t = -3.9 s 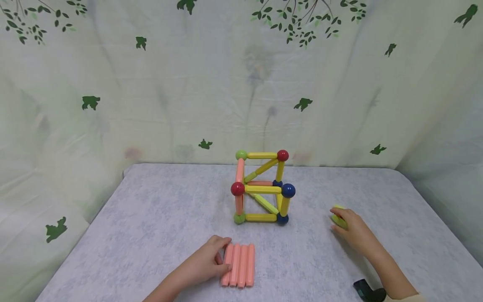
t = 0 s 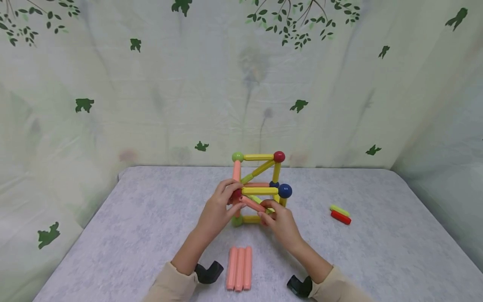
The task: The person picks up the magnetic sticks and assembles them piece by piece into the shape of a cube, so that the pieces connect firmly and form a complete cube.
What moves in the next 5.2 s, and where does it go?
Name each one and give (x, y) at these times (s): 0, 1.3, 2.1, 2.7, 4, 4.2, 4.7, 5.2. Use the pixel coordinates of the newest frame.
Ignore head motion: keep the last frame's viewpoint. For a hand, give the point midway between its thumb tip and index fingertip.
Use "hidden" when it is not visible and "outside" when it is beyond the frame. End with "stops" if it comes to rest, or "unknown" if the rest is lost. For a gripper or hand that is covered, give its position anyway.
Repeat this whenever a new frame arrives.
magnetic stick-and-ball cube frame: (259, 190) (260, 189) (269, 191) (267, 190) (259, 189) stops
long pink magnetic stick: (254, 205) (253, 201) (248, 194) hidden hidden hidden hidden hidden
long pink magnetic stick: (248, 268) (248, 268) (248, 268) (248, 268) (249, 271) (253, 273) (263, 194) (258, 191)
short lime green magnetic stick: (271, 212) (269, 213) (254, 213) hidden hidden hidden hidden hidden
left hand: (237, 196) (232, 187) (231, 175) (251, 197) (233, 189) stops
right hand: (251, 209) (270, 195) (269, 193) (287, 187) (244, 269) (247, 266) (259, 200) (254, 194)

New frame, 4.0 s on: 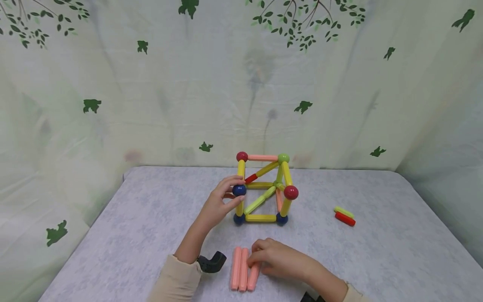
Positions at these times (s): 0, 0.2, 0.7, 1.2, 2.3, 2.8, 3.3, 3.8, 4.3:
long pink magnetic stick: (236, 268) (236, 268) (236, 268) (236, 268) (236, 268) (230, 271) (235, 228) (247, 210) (256, 210)
long pink magnetic stick: (254, 271) (257, 274) (268, 194) (262, 191) stops
short red magnetic stick: (345, 219) (345, 219) (345, 219) (345, 219) (344, 218) (340, 223) (307, 216) (271, 215) (274, 216)
left hand: (238, 189) (238, 189) (238, 189) (237, 189) (233, 248) (230, 257) (227, 222) (239, 208) (246, 209)
right hand: (248, 269) (252, 266) (263, 200) (259, 194) (327, 214) (326, 220) (295, 215) (261, 217) (257, 215)

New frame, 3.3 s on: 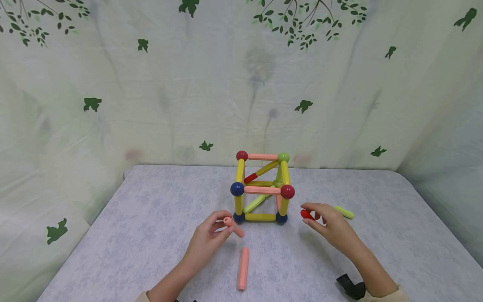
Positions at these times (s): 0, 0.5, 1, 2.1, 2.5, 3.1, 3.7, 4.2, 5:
long pink magnetic stick: (235, 227) (247, 210) (256, 209) (257, 202) stops
long pink magnetic stick: (244, 268) (244, 268) (244, 268) (244, 268) (244, 268) (241, 271) (238, 251) (236, 194) (261, 158)
short lime green magnetic stick: (344, 212) (344, 212) (344, 212) (344, 212) (344, 212) (344, 212) (332, 209) (296, 173) (276, 179)
short red magnetic stick: (307, 216) (271, 215) (274, 215) stops
left hand: (227, 221) (238, 207) (246, 208) (237, 192) (232, 211) (241, 262) (239, 238) (230, 188) (249, 149)
right hand: (295, 215) (261, 216) (257, 214) (255, 206) (272, 217) (326, 210) (320, 206) (286, 174) (266, 180)

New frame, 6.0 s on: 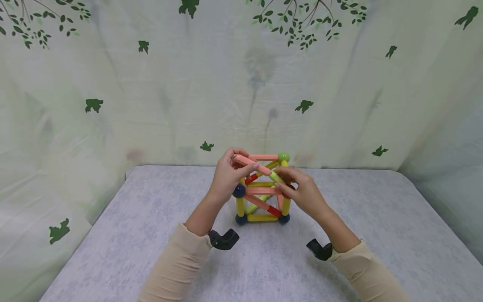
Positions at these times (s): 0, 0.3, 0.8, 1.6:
right hand: (266, 180) (265, 179) (255, 162) (250, 170)

